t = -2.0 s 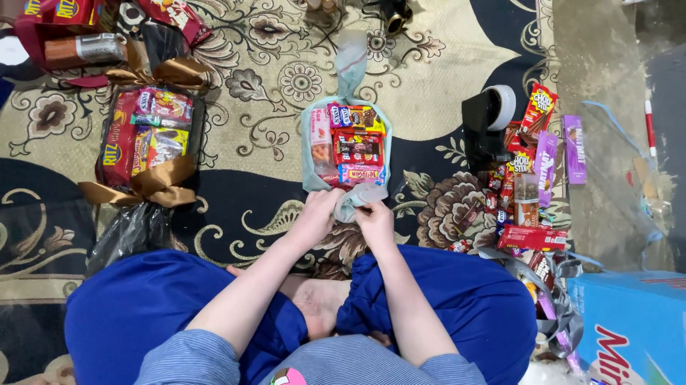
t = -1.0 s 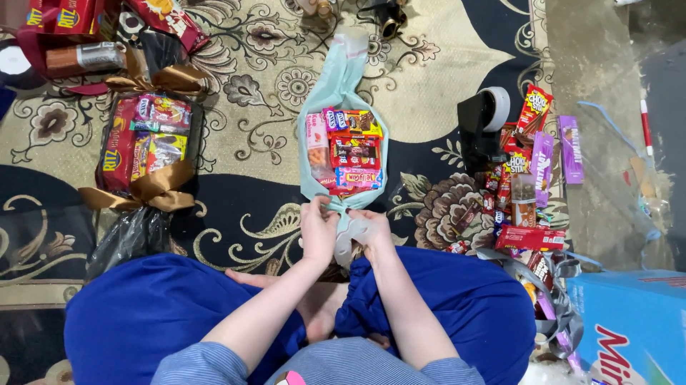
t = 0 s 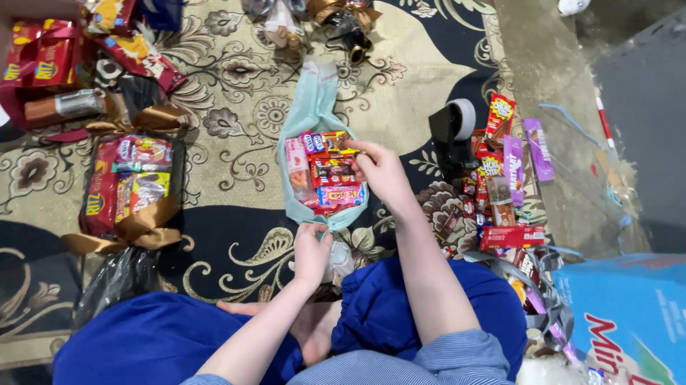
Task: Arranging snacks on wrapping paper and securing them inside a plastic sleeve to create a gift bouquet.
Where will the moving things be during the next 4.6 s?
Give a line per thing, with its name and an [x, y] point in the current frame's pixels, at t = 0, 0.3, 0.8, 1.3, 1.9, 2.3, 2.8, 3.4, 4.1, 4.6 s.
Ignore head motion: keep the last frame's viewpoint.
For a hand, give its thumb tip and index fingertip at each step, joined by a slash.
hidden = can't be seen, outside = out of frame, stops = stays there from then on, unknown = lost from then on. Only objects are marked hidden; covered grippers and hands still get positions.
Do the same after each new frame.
clear plastic sheet with blue border: [577, 180] [577, 180] [565, 202] [559, 192] [474, 146] [318, 162] [328, 169] [335, 174] [343, 165] [329, 164]
left hand: [329, 237]/[327, 232] [328, 238]/[325, 233] [328, 240]/[324, 235] [327, 236]/[323, 232] [332, 234]/[326, 236] [298, 192]/[304, 193] [284, 209]/[287, 204] [330, 219]/[323, 178] [329, 216]/[323, 174] [363, 156]/[365, 144]
right hand: [361, 159]/[349, 143] [495, 199]/[492, 188] [544, 227]/[566, 213] [528, 216]/[541, 216] [444, 169]/[456, 141] [310, 233]/[320, 201] [391, 211]/[403, 199] [401, 141]/[402, 139] [402, 103]/[401, 103] [376, 153]/[368, 141]

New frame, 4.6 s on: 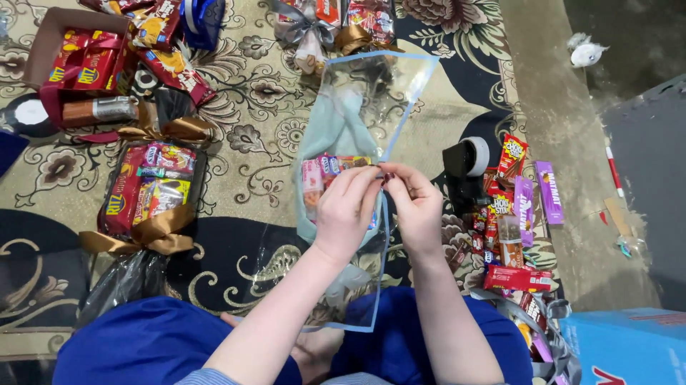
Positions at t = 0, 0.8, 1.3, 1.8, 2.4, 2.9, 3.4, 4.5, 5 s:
snack bundle in mint-green wrapping paper: [325, 179] [325, 179] [325, 179] [325, 179] [325, 179] [325, 179] [325, 179] [337, 192] [335, 193]
left hand: [378, 180]/[381, 169] [240, 192]/[238, 202] [285, 219]/[269, 214] [276, 222]/[271, 203] [279, 230]/[272, 206] [285, 226]/[280, 200] [295, 202]/[296, 182] [300, 202]/[293, 183] [290, 194]/[295, 181]
right hand: [391, 178]/[383, 165] [447, 177]/[454, 159] [401, 198]/[419, 191] [414, 219]/[399, 214] [360, 290]/[348, 289] [407, 240]/[415, 214] [393, 210]/[391, 194] [387, 187]/[387, 175] [384, 189]/[374, 180]

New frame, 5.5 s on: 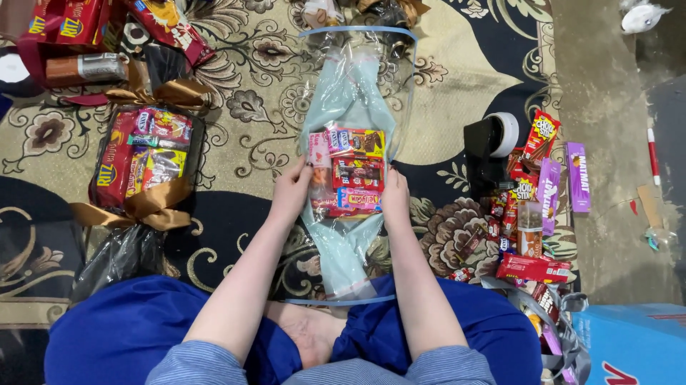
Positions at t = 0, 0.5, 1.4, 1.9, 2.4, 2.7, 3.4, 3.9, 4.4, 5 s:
clear plastic sheet with blue border: [349, 167] [352, 167] [352, 168] [352, 173] [352, 172] [353, 172] [353, 175] [352, 175] [362, 179] [358, 183]
left hand: [312, 168]/[307, 159] [312, 164]/[300, 149] [293, 204]/[289, 199] [298, 218]/[303, 193] [310, 212]/[306, 199] [311, 204]/[310, 204] [310, 195]/[306, 166] [311, 190]/[304, 166] [316, 191]/[307, 167] [316, 192]/[306, 168]
right hand: [392, 171]/[385, 168] [397, 177]/[399, 168] [399, 223]/[404, 206] [398, 225]/[399, 209] [387, 226]/[388, 211] [393, 218]/[390, 214] [396, 184]/[397, 171] [386, 188]/[389, 179] [401, 185]/[398, 174] [362, 166]/[363, 155]

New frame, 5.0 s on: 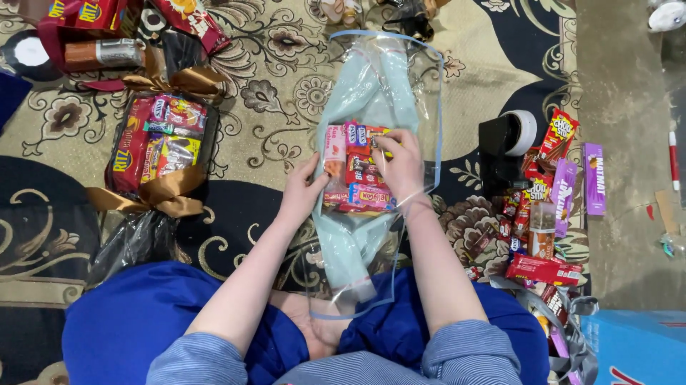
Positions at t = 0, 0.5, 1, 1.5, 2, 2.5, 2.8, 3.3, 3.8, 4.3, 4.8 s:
left hand: [328, 178]/[318, 154] [330, 177]/[319, 153] [331, 177]/[320, 153] [332, 176]/[321, 152] [333, 174]/[322, 152] [333, 176]/[323, 152] [331, 175]/[320, 153] [336, 179]/[324, 154] [334, 178]/[324, 153] [334, 182]/[323, 155] [304, 177]/[308, 162]
right hand: [374, 153]/[375, 142] [361, 154]/[359, 132] [365, 153]/[352, 138] [441, 156]/[428, 151] [417, 183]/[427, 174] [406, 184]/[405, 165] [407, 182]/[404, 166] [399, 189]/[410, 164] [422, 190]/[423, 179] [401, 184]/[404, 160] [408, 191]/[409, 185]

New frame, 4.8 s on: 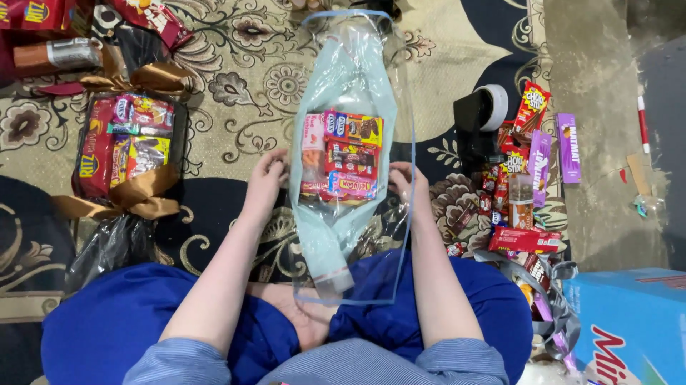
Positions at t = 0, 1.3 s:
clear plastic sheet with blue border: [350, 160] [352, 181]
left hand: [283, 165]/[286, 151] [307, 210]/[322, 199]
right hand: [390, 172]/[390, 166] [374, 205]/[367, 198]

